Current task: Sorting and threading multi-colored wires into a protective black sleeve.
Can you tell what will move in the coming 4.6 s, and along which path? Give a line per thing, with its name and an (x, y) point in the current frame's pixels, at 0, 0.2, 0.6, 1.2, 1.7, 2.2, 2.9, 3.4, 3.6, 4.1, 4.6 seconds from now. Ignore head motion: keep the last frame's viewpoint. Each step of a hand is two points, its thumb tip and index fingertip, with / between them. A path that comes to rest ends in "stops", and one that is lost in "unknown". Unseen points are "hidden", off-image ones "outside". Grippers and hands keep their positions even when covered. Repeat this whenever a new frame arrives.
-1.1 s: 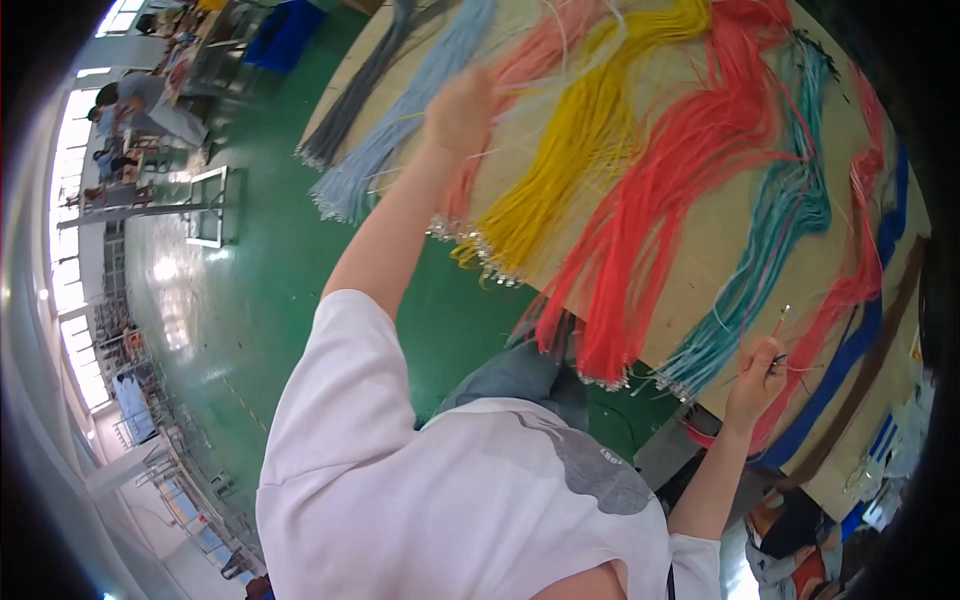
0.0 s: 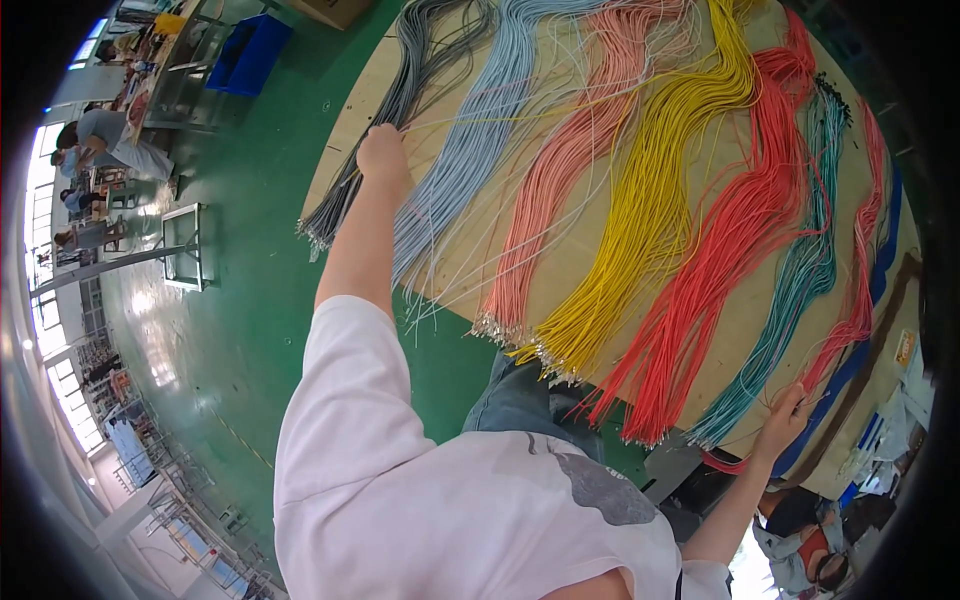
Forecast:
bunch of multi-colored wires: (465, 117) (459, 108) (426, 91) (800, 553) (759, 598) (788, 572) (789, 551) (789, 545) (792, 546) (804, 542) (811, 537)
left hand: (394, 139)/(389, 140) (380, 128)/(377, 128) (388, 112)/(389, 121) (802, 581)/outside (795, 574)/(777, 591) (818, 544)/(801, 569) (788, 543)/(785, 536) (786, 545)/(771, 546) (791, 549)/(777, 555) (796, 543)/(788, 544) (805, 541)/(798, 542)
right hand: (800, 386)/(785, 403) (804, 387)/(788, 402) (806, 390)/(788, 412) (758, 581)/(762, 569) outside (798, 578)/(803, 564) (799, 565)/(809, 544) (810, 548)/(815, 524) (818, 567)/(835, 534) (832, 537)/(835, 531) (833, 539)/(834, 532)

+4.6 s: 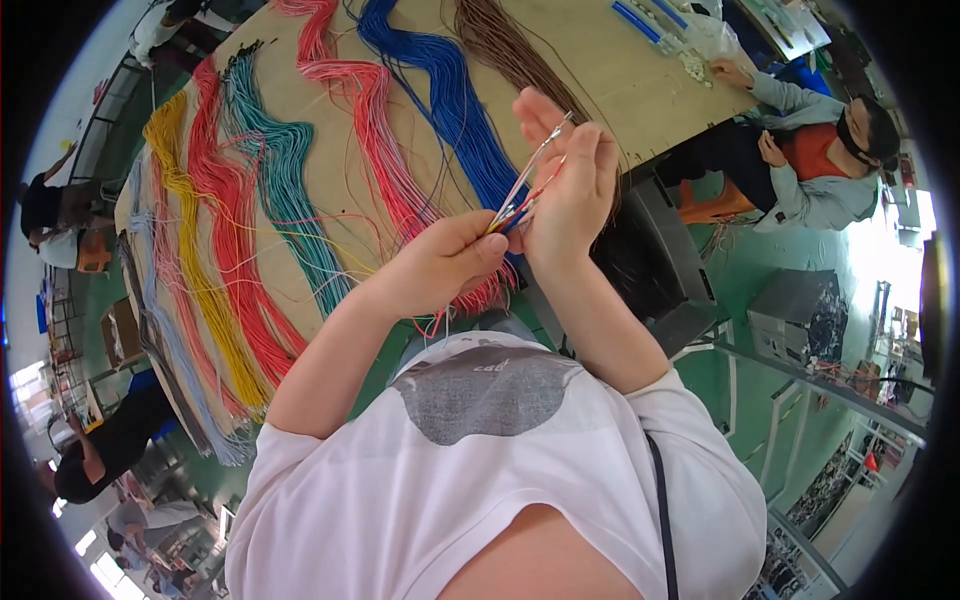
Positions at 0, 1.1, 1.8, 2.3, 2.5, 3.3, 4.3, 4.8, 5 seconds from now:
bunch of multi-colored wires: (499, 222) (464, 223) (526, 235) (548, 235) (552, 233) (514, 294) (448, 372) (475, 294) (482, 266)
black protective sleeve: hidden hidden hidden hidden (667, 299) (647, 356) (588, 384) (724, 322) (675, 362)
left hand: (510, 239)/(521, 251) (479, 246)/(487, 224) (533, 234)/(525, 253) (552, 233)/(548, 254) (555, 235)/(556, 251) (514, 307)/(500, 326) (455, 396)/(447, 381) (475, 292)/(479, 302) (491, 274)/(486, 282)
right hand: (595, 128)/(577, 126) (465, 230)/(470, 198) (623, 275)/(618, 278) (617, 281)/(610, 282) (661, 294)/(657, 295) (718, 359)/(692, 369) (500, 376)/(528, 357) (528, 331)/(527, 339) (562, 320)/(554, 330)

